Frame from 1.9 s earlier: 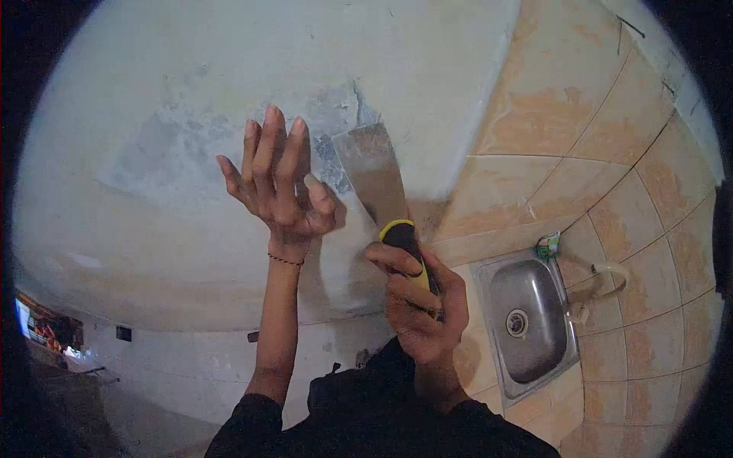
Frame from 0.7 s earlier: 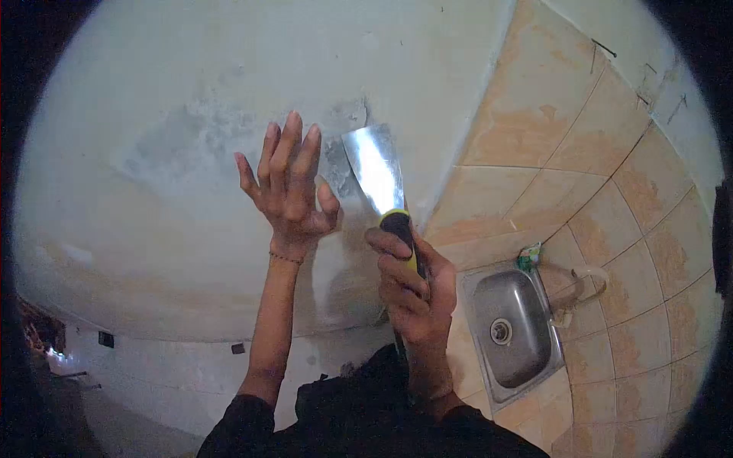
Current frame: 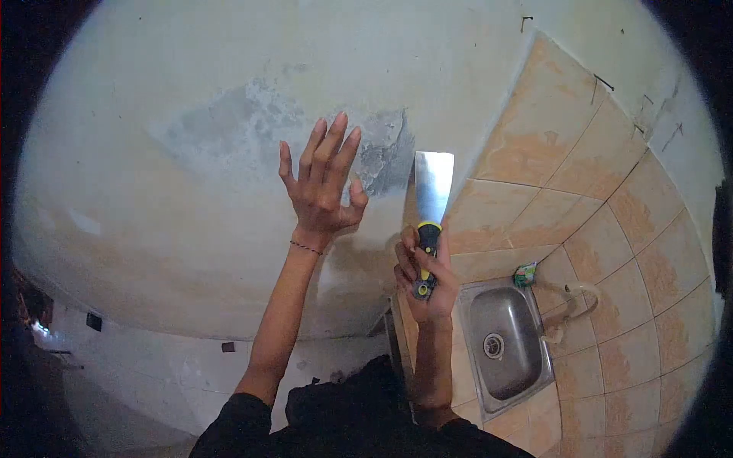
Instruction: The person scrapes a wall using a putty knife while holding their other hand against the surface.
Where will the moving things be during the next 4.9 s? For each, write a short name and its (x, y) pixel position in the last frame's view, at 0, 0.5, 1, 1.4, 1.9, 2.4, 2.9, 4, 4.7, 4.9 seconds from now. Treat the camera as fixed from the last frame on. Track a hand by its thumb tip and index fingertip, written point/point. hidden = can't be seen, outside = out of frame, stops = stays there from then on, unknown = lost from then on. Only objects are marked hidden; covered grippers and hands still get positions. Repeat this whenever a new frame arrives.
putty knife with black and yellow handle: (429, 222) (414, 213) (409, 210) (411, 215) stops
right hand: (433, 239)/(425, 214) (435, 228)/(422, 198) (435, 228)/(412, 196) (435, 232)/(413, 200) (434, 232)/(418, 200) (439, 227)/(419, 197) (436, 226)/(419, 199) (430, 228)/(420, 206) (430, 229)/(427, 230) (434, 229)/(422, 207)

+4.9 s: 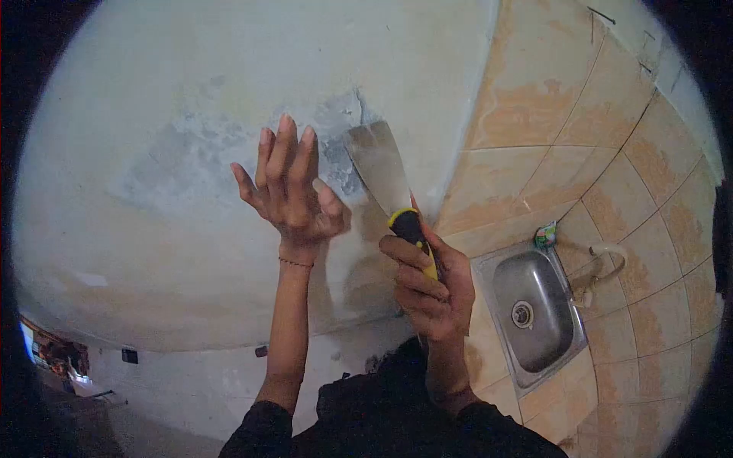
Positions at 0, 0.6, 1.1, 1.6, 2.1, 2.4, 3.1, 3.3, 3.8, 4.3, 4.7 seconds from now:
putty knife with black and yellow handle: (401, 208) (397, 210) (394, 206) (394, 203) (439, 225) (430, 198) (408, 247) (405, 232) (401, 215) (400, 214) (397, 210)
left hand: (322, 182)/(312, 130) (324, 182)/(310, 129) (321, 181)/(310, 129) (320, 181)/(308, 130) (319, 183)/(312, 129) (318, 183)/(309, 129) (315, 183)/(309, 132) (318, 183)/(310, 130) (308, 171)/(304, 112) (315, 165)/(304, 109) (314, 164)/(303, 108)
right hand: (426, 223)/(406, 201) (426, 226)/(402, 197) (420, 222)/(397, 193) (419, 222)/(398, 190) (452, 247)/(444, 206) (423, 230)/(432, 189) (406, 267)/(417, 226) (430, 249)/(409, 208) (429, 225)/(402, 186) (432, 224)/(402, 187) (431, 221)/(397, 183)

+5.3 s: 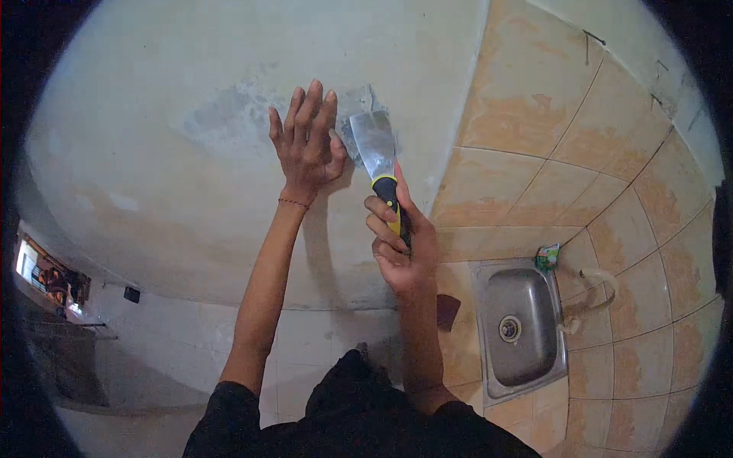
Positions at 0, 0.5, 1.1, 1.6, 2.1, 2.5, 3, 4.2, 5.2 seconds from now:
right hand: (407, 191)/(390, 161) (408, 188)/(389, 157) (404, 187)/(388, 162) (401, 187)/(384, 164) (407, 196)/(392, 170) (410, 181)/(394, 153) (418, 185)/(399, 170) (411, 190)/(399, 193) (410, 193)/(393, 157)

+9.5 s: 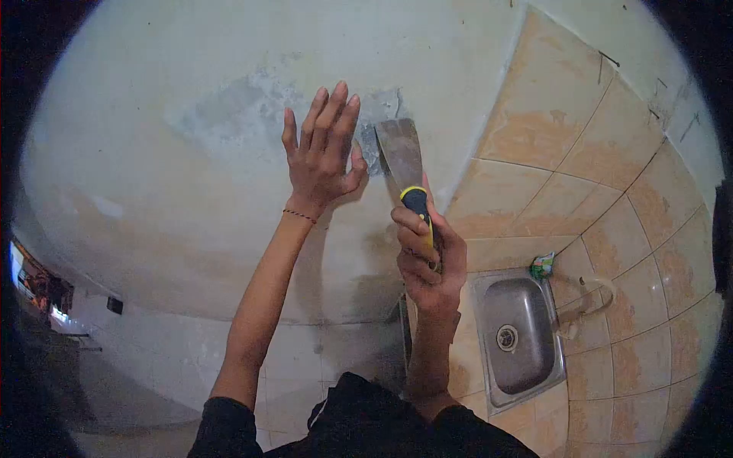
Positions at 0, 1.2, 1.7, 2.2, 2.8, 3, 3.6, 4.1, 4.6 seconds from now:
putty knife with black and yellow handle: (413, 189) (414, 189) (412, 187) (415, 184) (417, 186) (416, 186) (412, 188) (417, 198) (425, 210)
right hand: (438, 206)/(417, 172) (436, 204)/(418, 169) (437, 205)/(417, 172) (437, 203)/(422, 180) (443, 203)/(421, 168) (440, 205)/(419, 170) (436, 201)/(417, 166) (440, 221)/(428, 180) (422, 235)/(422, 196)

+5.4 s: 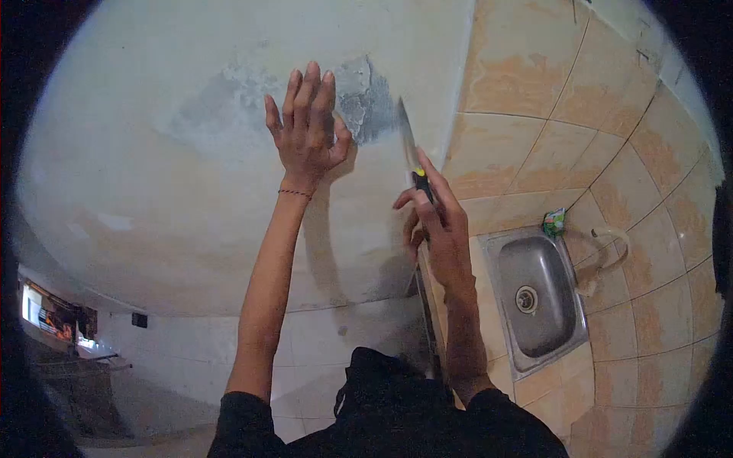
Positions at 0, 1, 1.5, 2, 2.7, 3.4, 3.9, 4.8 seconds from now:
putty knife with black and yellow handle: (418, 169) (402, 140) (401, 139) (402, 139) (405, 139) (406, 143) (406, 144) (395, 141)
right hand: (417, 197)/(420, 156) (438, 153)/(404, 124) (436, 154)/(405, 123) (435, 155)/(407, 125) (439, 154)/(410, 124) (438, 155)/(411, 124) (439, 154)/(410, 124) (424, 159)/(401, 128)

